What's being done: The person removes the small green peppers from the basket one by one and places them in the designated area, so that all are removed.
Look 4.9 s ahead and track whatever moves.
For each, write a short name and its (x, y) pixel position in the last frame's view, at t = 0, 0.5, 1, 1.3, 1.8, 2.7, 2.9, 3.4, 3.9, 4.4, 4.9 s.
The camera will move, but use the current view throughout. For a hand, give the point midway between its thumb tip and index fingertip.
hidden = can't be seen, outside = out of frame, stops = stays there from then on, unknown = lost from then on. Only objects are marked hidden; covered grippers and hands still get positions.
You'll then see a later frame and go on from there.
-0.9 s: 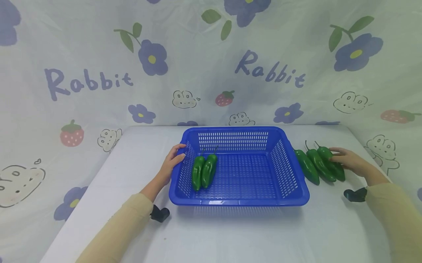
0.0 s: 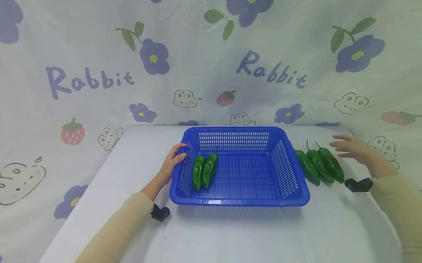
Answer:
green pepper: (210, 170) (210, 170) (210, 170) (210, 170) (210, 170) (210, 170) (210, 170) (209, 170) (212, 174) (216, 171) (219, 169)
right hand: (328, 140) (306, 121) (267, 121) (247, 128) (229, 136) (209, 155) (207, 158) (204, 162) (204, 166) (208, 163) (210, 159)

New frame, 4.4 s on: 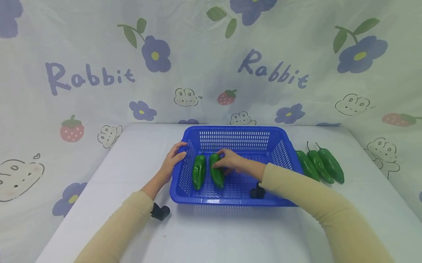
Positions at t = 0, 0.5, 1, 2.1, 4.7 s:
green pepper: (216, 170) (219, 168) (222, 164) (252, 145) hidden
right hand: (208, 162) (210, 158) (213, 154) (245, 131) unknown

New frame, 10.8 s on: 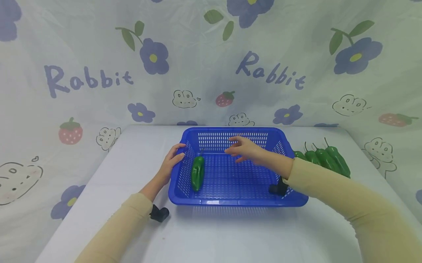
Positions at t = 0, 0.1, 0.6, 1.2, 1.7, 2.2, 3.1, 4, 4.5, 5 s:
green pepper: (197, 173) (197, 173) (197, 173) (197, 173) (197, 174) (195, 176) (205, 168) (231, 154) (249, 150) (274, 154)
right hand: (220, 146) (217, 148) (203, 157) (193, 164) (192, 165) (190, 166) (198, 158) (224, 141) (241, 137) (266, 137)

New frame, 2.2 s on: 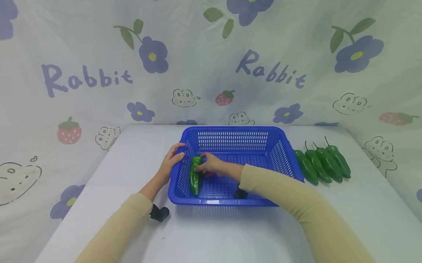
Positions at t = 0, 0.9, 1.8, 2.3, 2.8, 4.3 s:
green pepper: (195, 175) (205, 167) (231, 154) (249, 150) (274, 153) hidden
right hand: (189, 165) (198, 157) (224, 140) (241, 137) (266, 136) unknown

